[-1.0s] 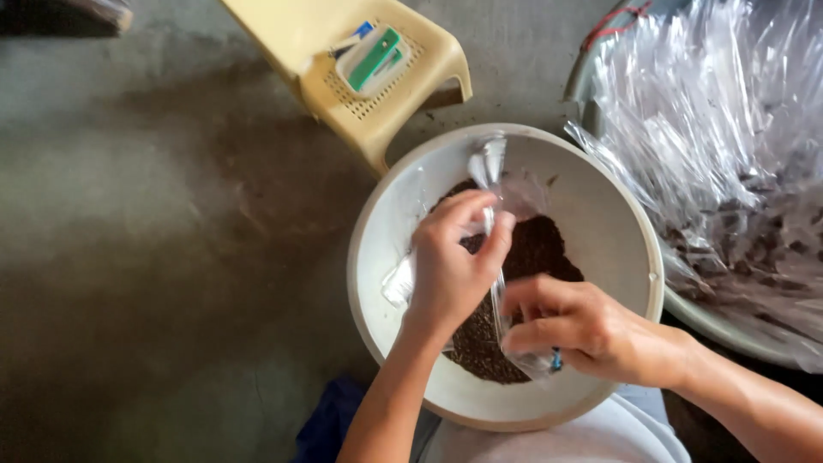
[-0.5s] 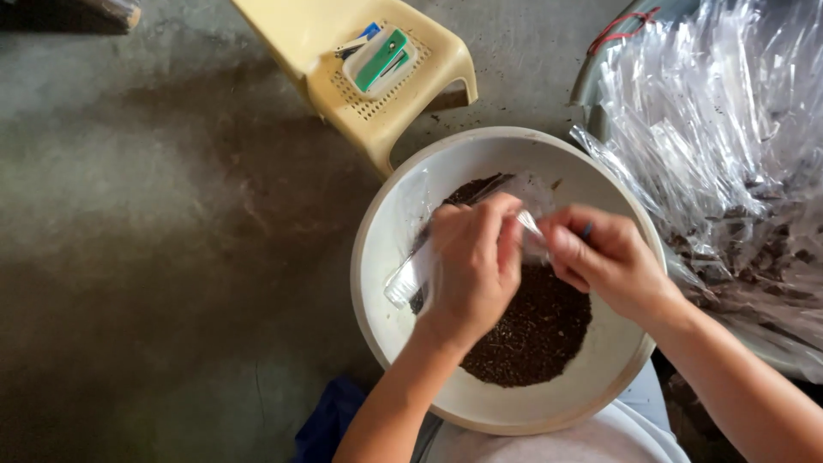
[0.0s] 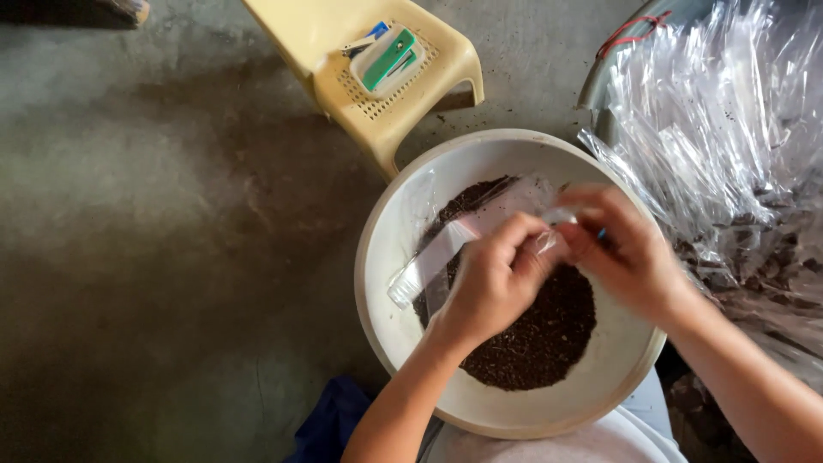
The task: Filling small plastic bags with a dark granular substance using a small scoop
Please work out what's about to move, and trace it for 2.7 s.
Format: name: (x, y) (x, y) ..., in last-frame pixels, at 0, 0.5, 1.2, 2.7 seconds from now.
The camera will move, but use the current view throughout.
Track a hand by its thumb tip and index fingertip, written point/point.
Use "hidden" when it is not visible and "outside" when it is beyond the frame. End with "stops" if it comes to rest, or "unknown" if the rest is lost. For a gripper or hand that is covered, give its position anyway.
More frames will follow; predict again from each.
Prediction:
small clear plastic bag: hidden (528, 186) (508, 382) (508, 236)
small scoop with blue handle: (602, 237) (782, 196) hidden (595, 324)
left hand: (557, 249)/(547, 226) (541, 224)/(549, 212) (521, 352)/(476, 333) (515, 221)/(523, 203)
right hand: (565, 235)/(559, 215) (755, 182)/(763, 183) (515, 269)/(504, 249) (590, 293)/(545, 290)

